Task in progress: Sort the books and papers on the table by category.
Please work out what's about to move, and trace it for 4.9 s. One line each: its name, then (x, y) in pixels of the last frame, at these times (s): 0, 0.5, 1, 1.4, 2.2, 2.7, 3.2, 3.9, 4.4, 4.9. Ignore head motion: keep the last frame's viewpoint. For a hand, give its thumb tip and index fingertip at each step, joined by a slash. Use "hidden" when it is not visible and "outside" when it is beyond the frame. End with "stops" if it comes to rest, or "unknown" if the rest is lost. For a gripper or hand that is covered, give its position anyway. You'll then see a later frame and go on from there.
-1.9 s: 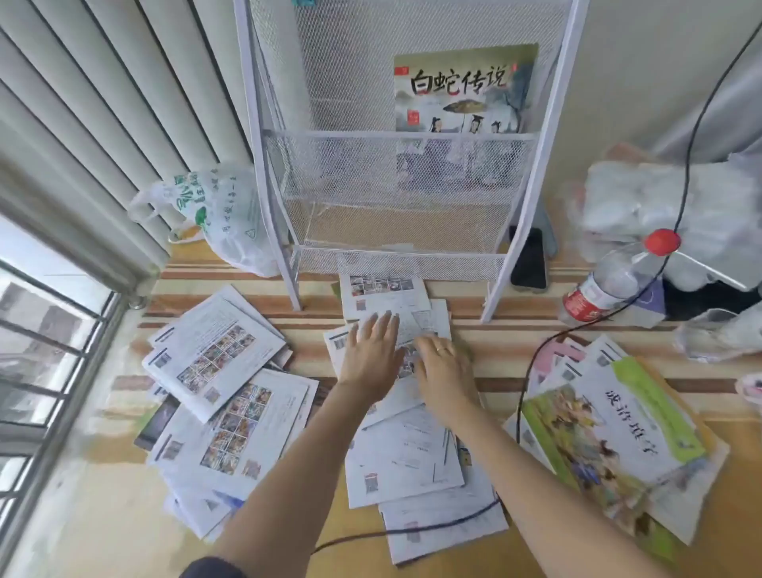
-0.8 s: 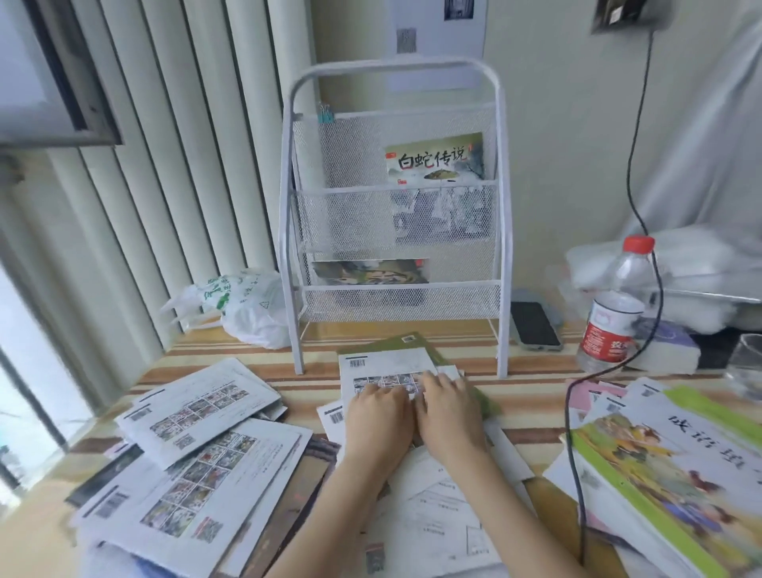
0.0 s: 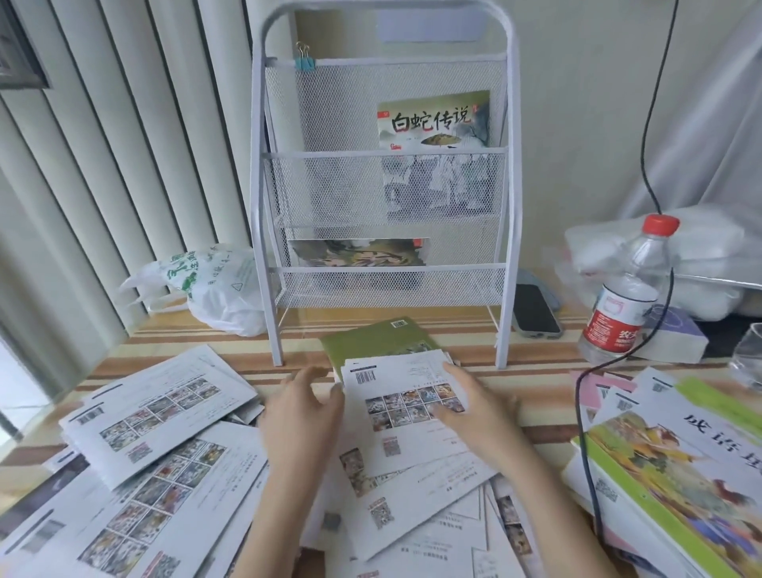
phoenix-cover picture booklets (百鸟朝凤): (405, 410) (407, 421) (392, 410) (385, 393) (454, 324) (465, 328) (464, 332) (514, 287) (424, 289) hidden
sea-dragon picture booklet (哪吒闹海): (407, 501) (407, 501) (417, 492) (411, 481) (409, 440) (440, 455) (471, 463) (419, 367) (421, 372) (421, 377)
left hand: (334, 379)/(326, 367) (354, 398)/(322, 416) (353, 362)/(350, 368) (349, 381)/(325, 346) (350, 404)/(337, 361) (356, 419)/(390, 392) (456, 491)/(455, 409) (322, 352)/(337, 376) (350, 357)/(352, 358) (387, 358)/(368, 362)
right hand: (428, 396)/(443, 355) (436, 401)/(443, 367) (426, 410)/(427, 359) (438, 400)/(438, 338) (486, 343)/(485, 345) (500, 344)/(499, 341) (495, 349)/(493, 345) (539, 328)/(536, 326) (453, 358)/(451, 339) (430, 381)/(436, 362)

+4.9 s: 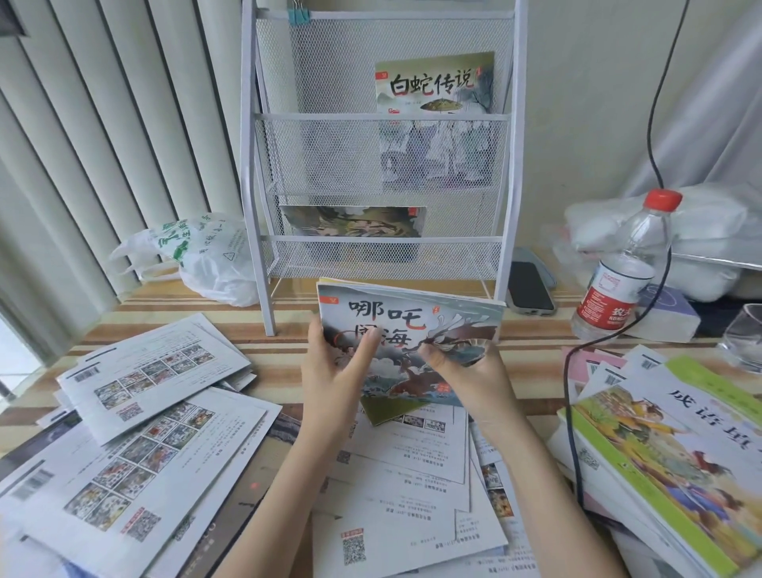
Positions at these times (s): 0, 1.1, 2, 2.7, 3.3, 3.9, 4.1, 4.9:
sea-dragon picture booklet (哪吒闹海): (407, 341) (313, 380) (409, 404) (397, 395) (295, 409) (305, 422) (306, 422) (478, 375)
animal magazine with bear cover and green back: (391, 409) (421, 355) (603, 406) (655, 423) stops
picture booklets with red-robed woman cover (孟姜女哭长城): (402, 501) (402, 501) (402, 501) (402, 501) (395, 474) (392, 451) (404, 480) (403, 465)
left hand: (378, 328)/(359, 331) (276, 354)/(262, 371) (370, 366)/(354, 398) (367, 366)/(347, 388) (254, 387)/(245, 405) (262, 402)/(240, 427) (265, 398)/(245, 419) outside/(409, 438)
right hand: (420, 350)/(427, 333) (404, 391)/(396, 365) (684, 425)/(698, 432) (565, 425)/(608, 368) (397, 474)/(445, 381) (382, 422)/(385, 404) (393, 422)/(393, 434) (526, 377)/(516, 383)

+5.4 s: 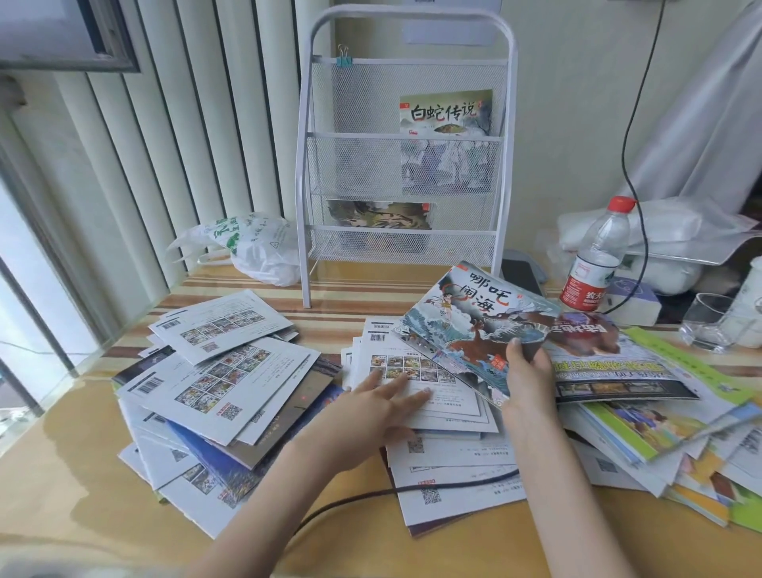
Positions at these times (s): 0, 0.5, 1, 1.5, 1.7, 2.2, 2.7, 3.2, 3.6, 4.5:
sea-dragon picture booklet (哪吒闹海): (479, 328) (468, 335) (475, 322) (439, 373) (417, 381) (399, 400) (399, 400) (399, 400) (399, 400) (385, 401)
picture booklets with red-robed woman cover (孟姜女哭长城): (423, 387) (416, 395) (405, 335) (345, 248) (358, 260) (388, 305) (403, 326) (438, 322) (437, 305) (461, 363)
left hand: (413, 425)/(429, 383) (377, 405)/(410, 370) (363, 351)/(381, 321) (311, 254)/(312, 264) (319, 259)/(318, 276) (377, 279)/(349, 285) (362, 324)/(361, 316) (371, 310)/(401, 323) (363, 295)/(379, 325) (366, 347)/(356, 336)
right hand: (514, 338)/(506, 339) (509, 344)/(511, 346) (513, 336)/(512, 337) (481, 360)/(495, 355) (453, 368)/(486, 335) (425, 300)/(474, 242) (454, 316)/(456, 318) (463, 318)/(485, 307) (468, 294)/(481, 293) (490, 343)/(518, 338)

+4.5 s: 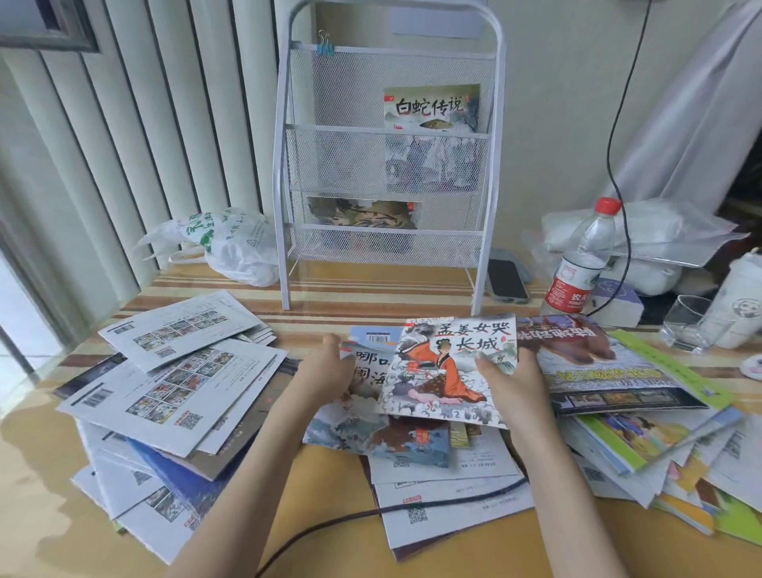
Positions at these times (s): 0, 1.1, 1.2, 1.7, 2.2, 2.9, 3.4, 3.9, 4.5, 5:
sea-dragon picture booklet (哪吒闹海): (369, 411) (381, 408) (386, 390) hidden hidden hidden hidden hidden hidden hidden
picture booklets with red-robed woman cover (孟姜女哭长城): (448, 369) (402, 312) (404, 298) (394, 350) (380, 343) (345, 341) (355, 348) (355, 353) (358, 369) (348, 364)
light blue book: (376, 338) (376, 338) (376, 338) (376, 338) (376, 338) (383, 411) (528, 344) (517, 348) (525, 349) (525, 349)
picture booklets with old man cover (愚公移山): (450, 489) (450, 489) (450, 489) (450, 489) (450, 489) (450, 489) (450, 489) (450, 489) (420, 457) (426, 459)
left hand: (349, 353)/(338, 340) (362, 306)/(345, 267) (362, 292)/(345, 252) (374, 303)/(361, 324) (366, 349)/(358, 356) (339, 346)/(340, 355) (344, 351)/(345, 358) (343, 352)/(341, 364) (346, 360)/(338, 360) (336, 360)/(315, 359)
right hand: (478, 349)/(506, 342) (446, 316)/(457, 287) (447, 301)/(460, 276) (416, 336)/(429, 323) (441, 337)/(437, 326) (398, 357)/(390, 356) (553, 333)/(589, 327) (516, 371)/(535, 301) (429, 403)/(426, 395) (373, 448)/(413, 399)

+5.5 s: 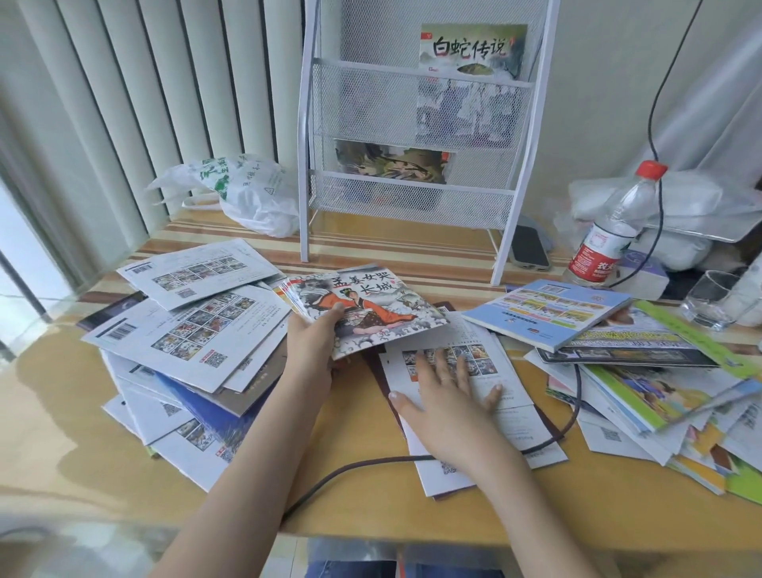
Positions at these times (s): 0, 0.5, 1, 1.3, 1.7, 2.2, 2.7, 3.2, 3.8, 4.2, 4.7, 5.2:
picture booklets with red-robed woman cover (孟姜女哭长城): (363, 310) (362, 308) (370, 305) (384, 311) (391, 325) (391, 325) (391, 325) (391, 325) (391, 325) hidden hidden hidden
picture booklets with old man cover (愚公移山): (464, 399) (490, 390) (511, 372) (445, 367) (451, 387) (495, 392) (527, 405) (528, 334) (491, 377) (456, 320) (395, 324) (404, 317)
left hand: (344, 304)/(329, 307) (344, 307)/(331, 310) (356, 304)/(336, 299) (372, 311)/(356, 314) (411, 399)/(439, 356) (450, 379)/(432, 390) (449, 375)/(434, 382) (430, 331)/(429, 355) (447, 341)/(422, 310) (415, 282)/(399, 268) (370, 299)/(337, 277) (387, 291)/(364, 297)
right hand: (393, 386)/(420, 347) (430, 410)/(411, 340) (448, 380)/(426, 369) (477, 352)/(411, 337) (467, 375)/(420, 360) (459, 363)/(486, 372) (579, 377)/(549, 373) (554, 367)/(573, 311) (495, 348)/(486, 306) (462, 311)/(479, 286) (425, 318)/(441, 292) (431, 320)/(440, 289)

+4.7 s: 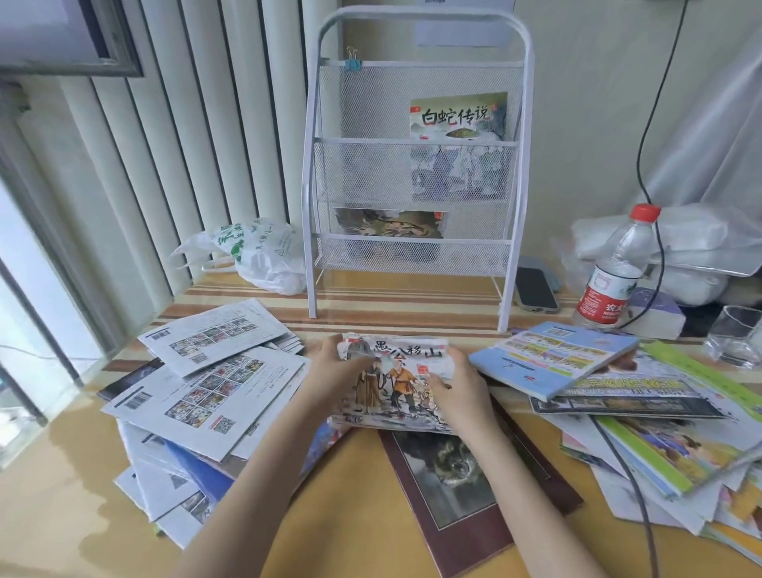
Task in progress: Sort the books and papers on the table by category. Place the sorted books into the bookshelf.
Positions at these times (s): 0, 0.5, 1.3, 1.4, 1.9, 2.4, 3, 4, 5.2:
picture booklets with old man cover (愚公移山): (395, 384) (401, 378) (406, 359) (405, 355) (385, 289) stops
white-backed booklets with thumbnail pictures: (214, 336) (214, 336) (214, 336) (214, 336) (214, 336) (214, 336) (214, 336) (203, 337) (226, 359)
left hand: (373, 356)/(342, 334) (389, 347)/(369, 352) (398, 353)/(387, 339) (392, 355)/(387, 340) (364, 281)/(345, 285) (357, 287)/(336, 305) (360, 285)/(337, 302) (286, 334)/(270, 317) (143, 407)/(133, 376)
right hand: (430, 371)/(445, 344) (436, 373)/(443, 341) (417, 366)/(439, 349) (417, 362)/(441, 346) (397, 301)/(407, 290) (403, 300)/(420, 298) (410, 301)/(427, 295) (332, 355)/(331, 339) (246, 362)/(243, 361)

